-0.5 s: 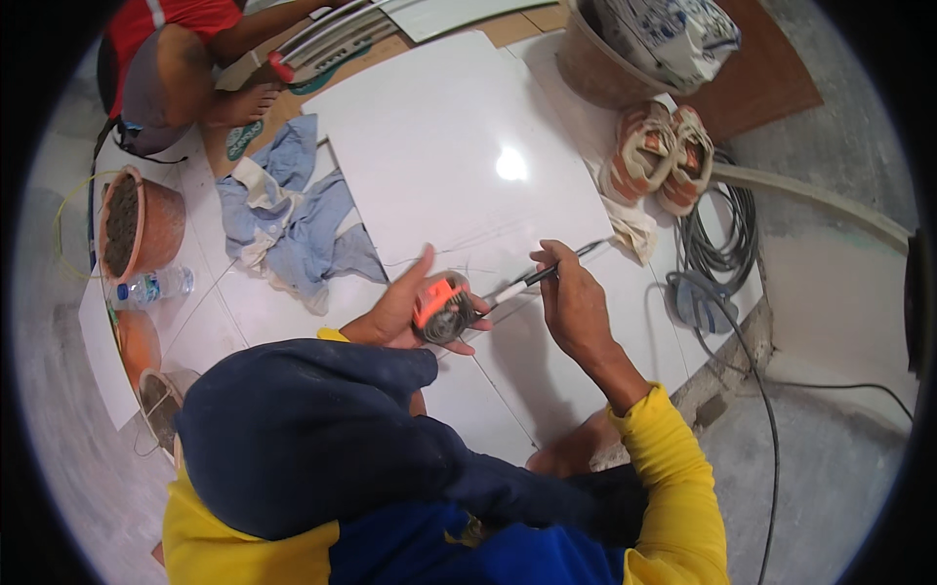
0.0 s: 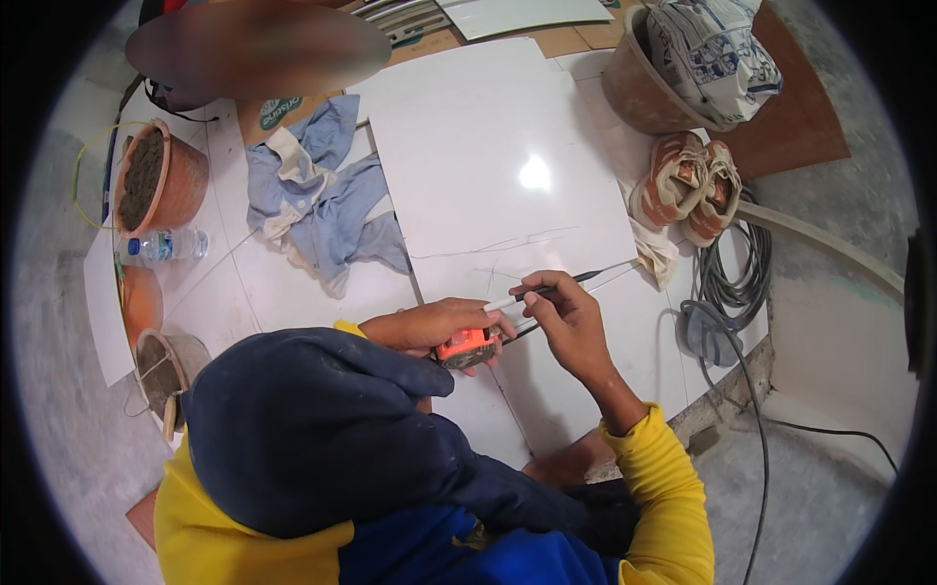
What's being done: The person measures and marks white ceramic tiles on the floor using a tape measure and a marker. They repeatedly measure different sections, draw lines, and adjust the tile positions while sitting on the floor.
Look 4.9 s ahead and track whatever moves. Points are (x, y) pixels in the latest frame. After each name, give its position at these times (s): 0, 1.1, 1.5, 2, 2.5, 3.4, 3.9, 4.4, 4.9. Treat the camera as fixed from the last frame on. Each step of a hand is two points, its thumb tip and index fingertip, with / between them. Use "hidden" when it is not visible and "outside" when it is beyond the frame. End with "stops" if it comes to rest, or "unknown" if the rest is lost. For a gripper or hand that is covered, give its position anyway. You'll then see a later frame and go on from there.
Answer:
orange and black tape measure: (467, 347) (456, 371) (454, 373) (452, 370) (464, 352) (460, 341) (449, 315) (452, 320) (448, 312)
black marker with white end: (539, 290) (584, 263) (567, 277) (544, 265) (644, 314) (523, 364) (553, 289) (530, 304) (510, 296)
left hand: (501, 316)/(507, 335) (492, 356)/(481, 378) (488, 361)/(474, 380) (493, 359)/(477, 380) (501, 329)/(501, 347) (495, 314)/(487, 328) (469, 263)/(478, 290) (469, 269)/(479, 293) (454, 265)/(469, 283)
right hand: (531, 297)/(527, 285) (573, 253)/(573, 236) (555, 273)/(552, 257) (535, 262)/(533, 245) (622, 306)/(621, 304) (500, 347)/(526, 361) (561, 299)/(559, 284) (527, 310)/(528, 293) (513, 303)/(510, 288)

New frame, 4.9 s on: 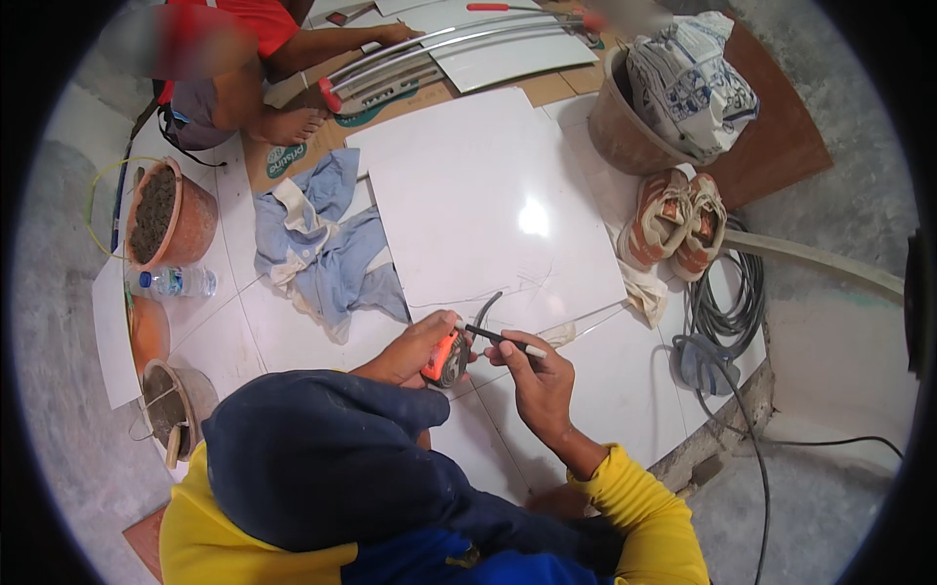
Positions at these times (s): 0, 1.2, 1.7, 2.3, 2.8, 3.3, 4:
orange and black tape measure: (447, 357) (641, 350) stops
black marker with white end: (505, 341) hidden hidden (635, 413) stops
left hand: (451, 312)/(466, 329) (485, 364)/(475, 380) (247, 570)/(295, 544) outside (169, 561)/(226, 557) (101, 505)/(149, 519) (142, 539)/(154, 511)
right hand: (507, 347)/(504, 334) (630, 376)/(639, 337) (668, 492)/(685, 446) outside outside/(604, 576) (223, 372)/(260, 349) (348, 522)/(381, 520)

